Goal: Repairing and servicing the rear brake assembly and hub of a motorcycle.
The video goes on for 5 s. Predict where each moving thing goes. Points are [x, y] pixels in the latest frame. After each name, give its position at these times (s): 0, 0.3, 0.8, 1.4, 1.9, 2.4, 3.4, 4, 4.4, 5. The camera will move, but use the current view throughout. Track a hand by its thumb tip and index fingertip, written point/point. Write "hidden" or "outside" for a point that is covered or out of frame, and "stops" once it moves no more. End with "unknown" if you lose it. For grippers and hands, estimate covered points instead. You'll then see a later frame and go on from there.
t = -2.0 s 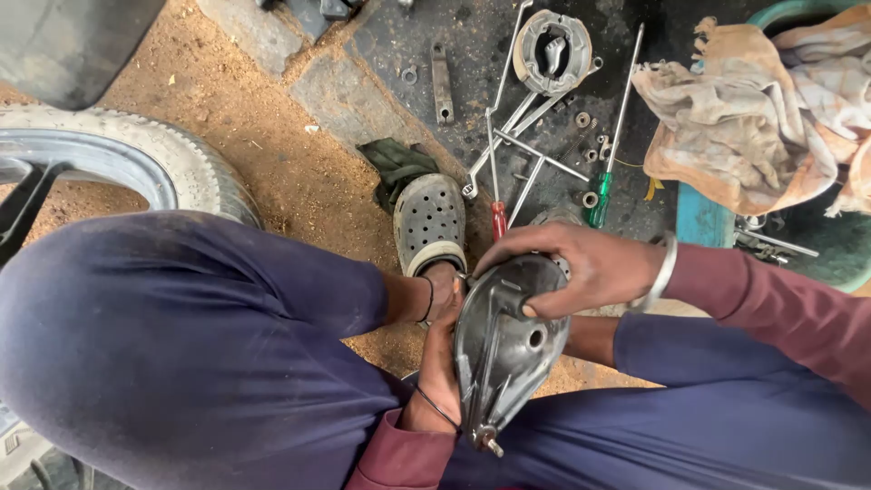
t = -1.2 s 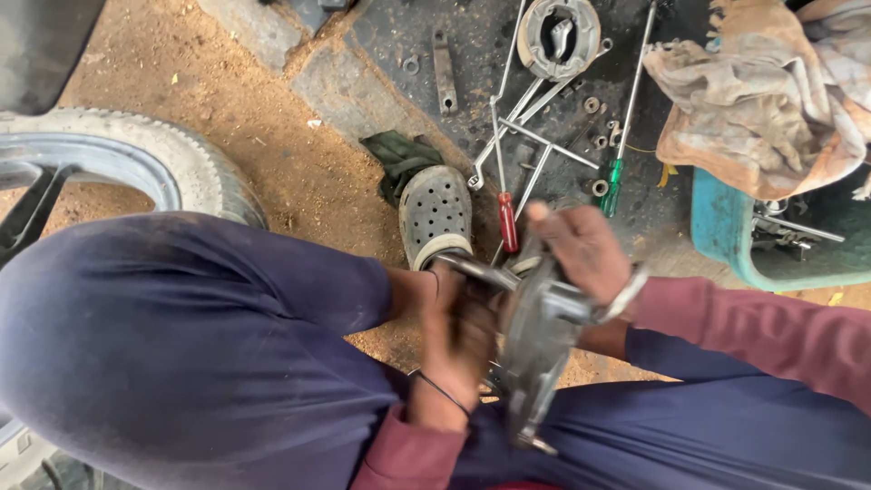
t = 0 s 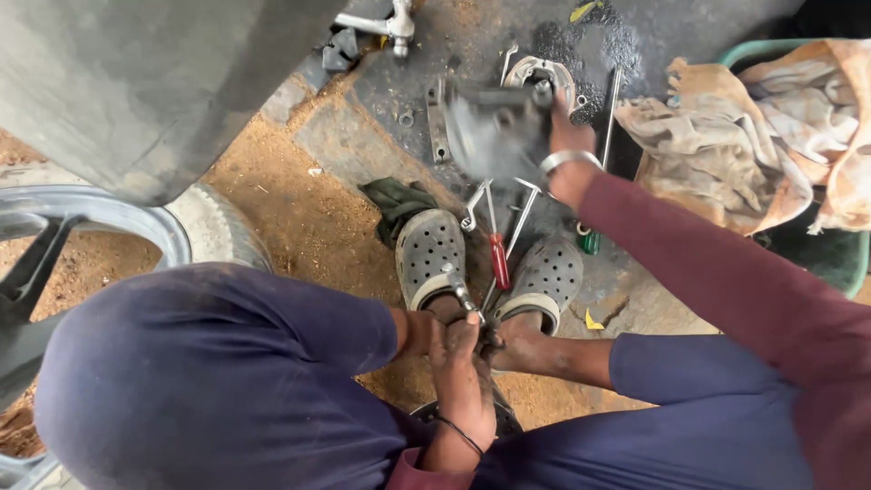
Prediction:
grey metal brake backing plate: [495, 132] [462, 46] [453, 60] stops
short steel brake cam shaft: [463, 295] [492, 302] [481, 301] [455, 284] [479, 284] hidden hidden hidden hidden hidden
dark green rag: [395, 204] [395, 204] [395, 204] [367, 81] [530, 172] [478, 270] [470, 272] [458, 267] [533, 319] [545, 299]
left hand: [470, 322]/[453, 307] [496, 327]/[493, 322] [491, 331]/[485, 323] [469, 317]/[460, 313] [470, 305]/[467, 287] [459, 285]/[458, 271] [452, 271]/[462, 261] [445, 286]/[452, 276] [483, 297]/[479, 287] [484, 281]/[479, 287]
right hand: [564, 94]/[556, 128] [522, 42]/[506, 74] [464, 92]/[467, 83] [401, 112]/[403, 108] [520, 170]/[534, 147] [516, 277]/[482, 239] [489, 285]/[476, 256] [491, 308]/[476, 263] [498, 283]/[484, 305] [500, 258]/[493, 276]

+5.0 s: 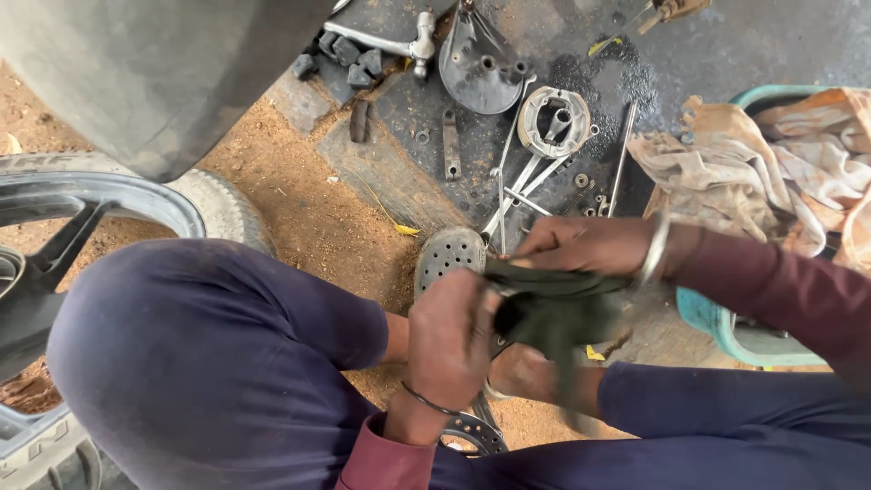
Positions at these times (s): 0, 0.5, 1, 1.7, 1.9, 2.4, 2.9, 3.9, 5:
short steel brake cam shaft: hidden [452, 273] [470, 259] [491, 298] [503, 303] [534, 316] [469, 257] hidden [499, 279]
dark green rag: [555, 310] [485, 252] [579, 165] [532, 318] [482, 283] [575, 323] [545, 186] [492, 276] [514, 226]
left hand: [495, 287]/[489, 293] [428, 263]/[443, 277] [434, 270]/[441, 292] [480, 289]/[479, 290] [465, 286]/[479, 297] [523, 329]/[511, 312] [421, 273]/[436, 281] [465, 292]/[464, 320] [478, 290]/[475, 307]
right hand: [512, 267]/[504, 284] [518, 271]/[503, 235] [614, 133]/[624, 163] [508, 284]/[508, 304] [512, 313]/[501, 286] [524, 290]/[525, 309] [566, 166]/[537, 168] [524, 290]/[514, 260] [515, 215]/[516, 220]

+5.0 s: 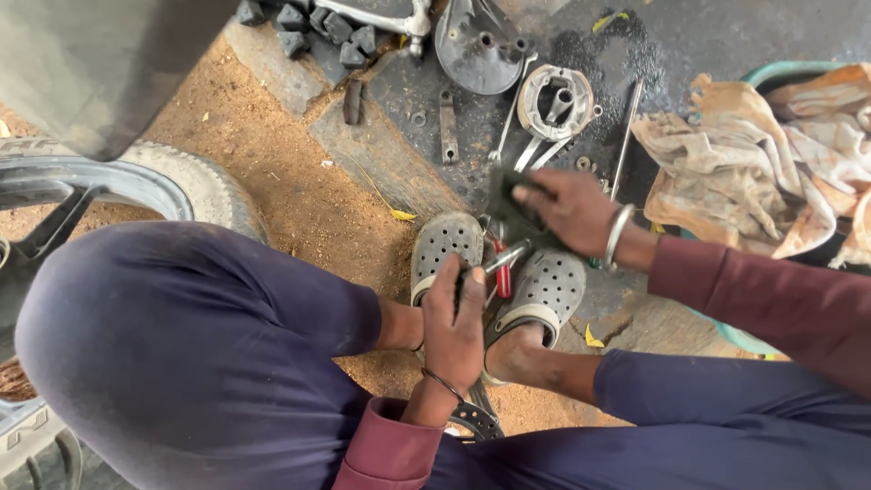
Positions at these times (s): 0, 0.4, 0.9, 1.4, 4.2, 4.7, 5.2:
short steel brake cam shaft: [501, 260] [513, 262] [528, 266] [505, 273] [461, 309] [470, 303] [467, 290]
dark green rag: [517, 207] [486, 250] [519, 202] [524, 255] [405, 170] stops
left hand: [479, 270]/[476, 287] [477, 271]/[483, 260] [502, 274]/[494, 282] [501, 276]/[498, 261] [492, 308]/[467, 289] [501, 303]/[476, 275] [504, 299]/[485, 262]
right hand: [519, 195]/[519, 201] [500, 263]/[484, 239] [517, 216]/[521, 208] [504, 247]/[497, 243] [463, 309]/[439, 284] [460, 257]/[427, 223] [515, 315]/[495, 294]

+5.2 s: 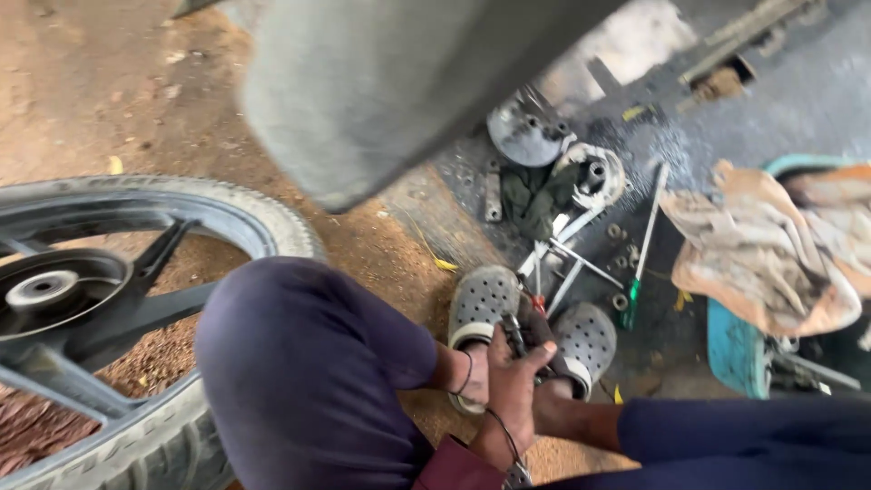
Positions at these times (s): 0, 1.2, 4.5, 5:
short steel brake cam shaft: [514, 336] [510, 356] [486, 310] [515, 285]
left hand: [552, 348]/[531, 311] [537, 369]/[509, 337] [529, 323]/[505, 292] [545, 314]/[527, 269]
right hand: [536, 365]/[518, 342] [524, 399]/[497, 400] [510, 386]/[498, 358] [544, 311]/[538, 295]

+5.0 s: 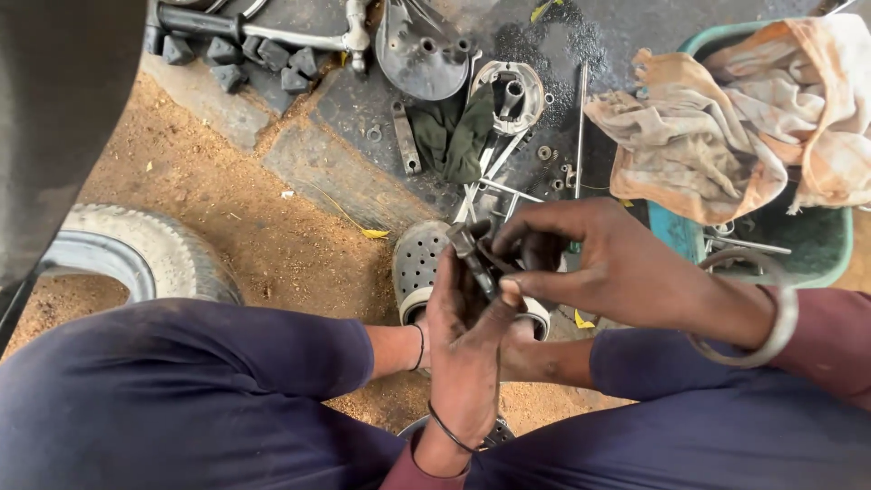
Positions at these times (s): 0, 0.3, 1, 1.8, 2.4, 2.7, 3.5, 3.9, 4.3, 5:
short steel brake cam shaft: [475, 261] [485, 249] [486, 268] [479, 265] [475, 270] [483, 280] [478, 291] [473, 291] [468, 294] [455, 276]
left hand: [514, 291]/[487, 238] [511, 296]/[477, 245] [502, 304]/[482, 250] [491, 307]/[466, 262] [484, 309]/[449, 265] [493, 311]/[474, 259] [470, 307]/[486, 264] [475, 308]/[480, 271] [472, 310]/[450, 287] [460, 295]/[448, 279]
right hand: [513, 288]/[503, 270] [528, 280]/[490, 265] [526, 303]/[465, 280] [510, 295]/[458, 260] [531, 281]/[478, 265] [533, 295]/[472, 284] [522, 296]/[470, 280] [516, 311]/[469, 283] [525, 320]/[473, 277] [505, 312]/[473, 267]

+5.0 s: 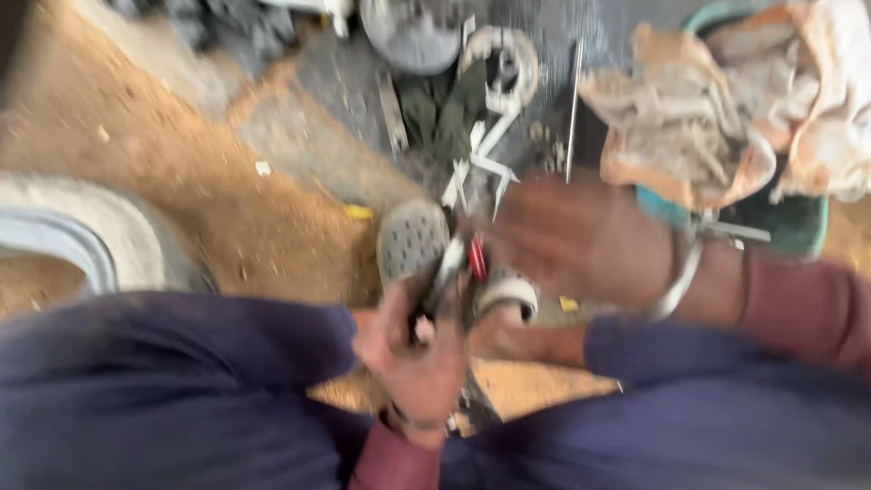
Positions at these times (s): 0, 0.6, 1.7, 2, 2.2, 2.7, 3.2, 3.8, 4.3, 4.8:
short steel brake cam shaft: [448, 269] [442, 282] [453, 265] [462, 279] [460, 277] [451, 264] [452, 275] [451, 292] stops
left hand: [452, 290]/[441, 273] [427, 276]/[447, 242] [477, 328]/[461, 247] [488, 330]/[462, 244] [495, 332]/[447, 240] [488, 328]/[441, 230] [463, 343]/[454, 245] [467, 362]/[454, 258] [474, 360]/[455, 253] [470, 351]/[447, 250]
right hand: [501, 310]/[471, 260] [487, 282]/[458, 269] [491, 317]/[450, 288] [509, 304]/[470, 277] [501, 307]/[474, 286] [499, 302]/[450, 287] [483, 333]/[463, 309] [494, 283]/[452, 267] [493, 311]/[453, 288] [488, 339]/[464, 305]

